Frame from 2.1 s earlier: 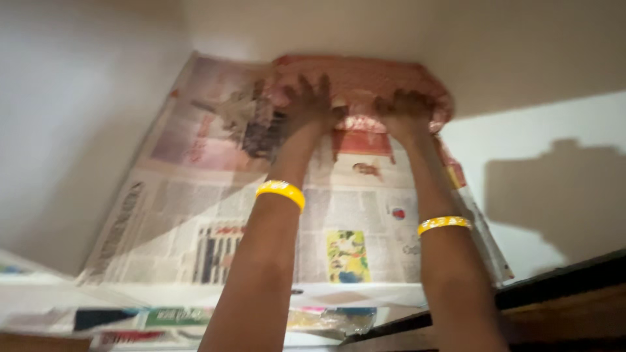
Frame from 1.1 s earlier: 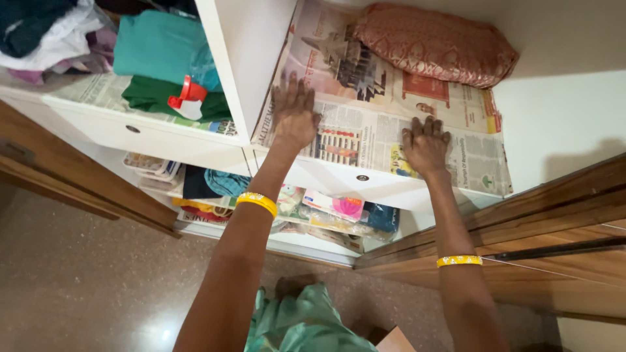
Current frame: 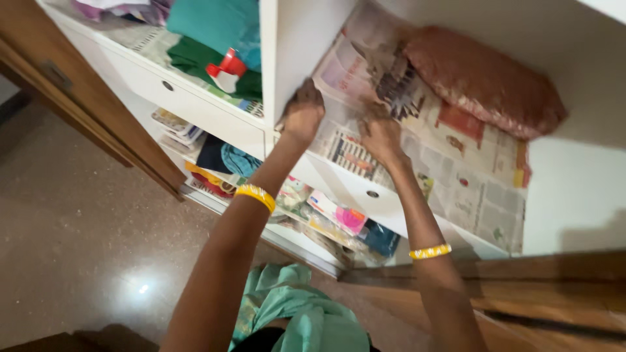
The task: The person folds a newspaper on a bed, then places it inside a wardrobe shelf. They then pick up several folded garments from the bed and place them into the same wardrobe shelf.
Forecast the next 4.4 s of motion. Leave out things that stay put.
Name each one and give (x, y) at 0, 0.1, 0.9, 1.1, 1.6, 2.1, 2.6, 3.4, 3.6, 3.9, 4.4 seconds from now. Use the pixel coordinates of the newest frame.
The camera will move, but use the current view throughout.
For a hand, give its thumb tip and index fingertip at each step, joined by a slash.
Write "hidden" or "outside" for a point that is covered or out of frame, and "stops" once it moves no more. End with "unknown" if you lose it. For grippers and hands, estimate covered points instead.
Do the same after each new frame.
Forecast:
large newspaper sheet: (416, 137) (416, 137) (413, 120) (412, 118) (413, 116) (409, 111) (396, 116) stops
left hand: (312, 104)/(311, 88) (307, 105)/(308, 90) (298, 111)/(300, 104) (298, 112)/(297, 100) (307, 117)/(312, 92) (295, 113)/(294, 86) (274, 122)/(266, 109) (286, 107)/(274, 93) (279, 109)/(274, 102) (285, 116)/(281, 108) (275, 112)/(275, 118)
right hand: (363, 121)/(367, 105) (336, 99)/(335, 81) (327, 58)/(327, 43) (324, 58)/(324, 45) (315, 54)/(318, 51) (310, 74)/(305, 60) (298, 83)/(295, 81) (304, 79)/(296, 74) (300, 80)/(290, 72) (303, 89)/(290, 80) (315, 87)/(303, 87)

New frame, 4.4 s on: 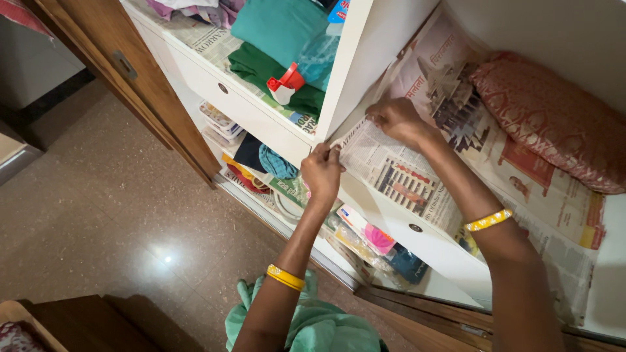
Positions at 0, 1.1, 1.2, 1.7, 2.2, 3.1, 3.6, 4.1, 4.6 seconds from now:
left hand: (338, 147)/(336, 152) (322, 161)/(323, 164) (325, 160)/(326, 157) (362, 133)/(366, 122) (375, 145)/(369, 121) (377, 147)/(372, 117) (372, 135)/(380, 121) (392, 141)/(389, 115) (389, 141)/(386, 117)
right hand: (380, 121)/(367, 120) (344, 165)/(335, 147) (344, 165)/(334, 150) (349, 160)/(347, 162) (372, 127)/(369, 108) (376, 111)/(379, 95) (381, 110)/(380, 91) (405, 87)/(409, 74) (402, 75)/(405, 72)

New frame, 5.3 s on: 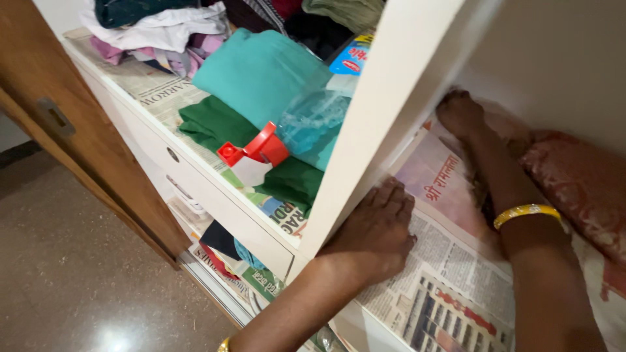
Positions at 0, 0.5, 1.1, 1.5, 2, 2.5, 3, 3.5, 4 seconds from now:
left hand: (414, 237)/(407, 197) (403, 235)/(407, 197) (393, 246)/(390, 228) (412, 269)/(394, 217) (393, 274)/(385, 228) (426, 274)/(426, 229) (441, 260)/(430, 206) (452, 250)/(438, 199) (454, 257)/(447, 200)
right hand: (442, 104)/(444, 101) (439, 118)/(439, 114) (419, 132)/(423, 127) (406, 145)/(417, 139) (383, 205)/(382, 192) (455, 274)/(458, 239) (473, 211)/(468, 189) (428, 148)/(437, 137) (439, 112)/(442, 113)

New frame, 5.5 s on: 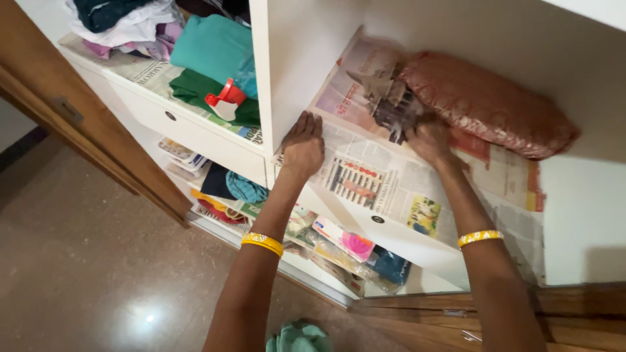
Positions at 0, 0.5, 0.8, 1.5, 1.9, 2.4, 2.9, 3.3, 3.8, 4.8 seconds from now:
left hand: (320, 141)/(317, 117) (315, 139)/(314, 119) (314, 140)/(314, 122) (271, 305)/(270, 286) (258, 295)/(255, 277) (194, 326)/(181, 307) outside outside outside outside
right hand: (405, 123)/(414, 123) (324, 98)/(334, 91) (341, 142)/(341, 136) (305, 198)/(319, 173) (309, 194)/(304, 178) (209, 271)/(201, 257) outside outside outside outside

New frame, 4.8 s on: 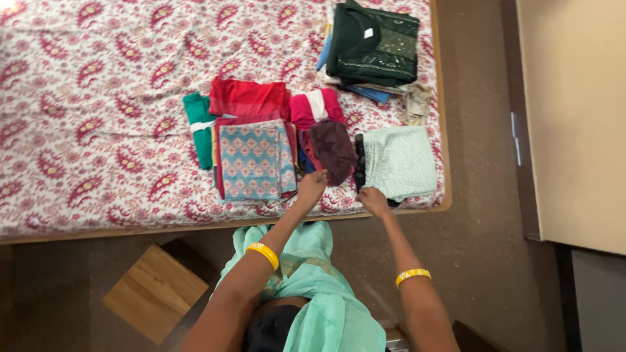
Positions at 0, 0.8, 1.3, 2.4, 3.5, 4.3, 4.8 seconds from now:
folded blue floral garment: (256, 159) (264, 157) (268, 165) (425, 257) outside outside outside
left hand: (325, 182)/(324, 171) (245, 163)/(232, 157) (253, 171)/(236, 163) (411, 246)/(431, 221) outside outside outside
right hand: (357, 195)/(358, 198) (294, 167)/(297, 170) (296, 173)/(298, 173) (433, 256)/(415, 238) outside outside outside

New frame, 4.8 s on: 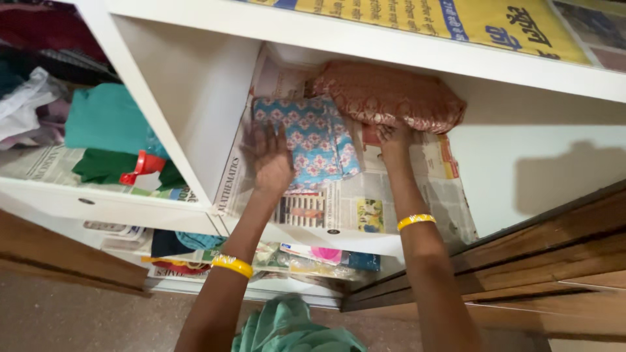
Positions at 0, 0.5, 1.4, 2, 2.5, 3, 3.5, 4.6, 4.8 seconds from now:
pink brocade fabric bundle: (389, 96) (398, 103) (401, 123) (427, 133) (413, 148) (411, 155) (403, 141) (396, 120) (396, 120)
folded blue floral garment: (305, 140) (309, 139) (311, 148) (311, 148) (311, 148) (311, 148) (311, 148) (292, 128) (289, 106)
left hand: (291, 155)/(279, 126) (331, 166)/(327, 140) (339, 127)/(321, 116) (400, 117)/(411, 117) (403, 151)/(405, 146) (400, 154)/(397, 155) (413, 163)/(408, 155) (285, 181)/(246, 154) (286, 184)/(253, 153)
right hand: (399, 116)/(390, 120) (395, 93)/(398, 97) (462, 81)/(465, 83) (478, 81)/(479, 85) (453, 98)/(454, 101) (437, 102)/(439, 104) (432, 84)/(433, 84) (289, 168)/(284, 142) (274, 139)/(275, 112)

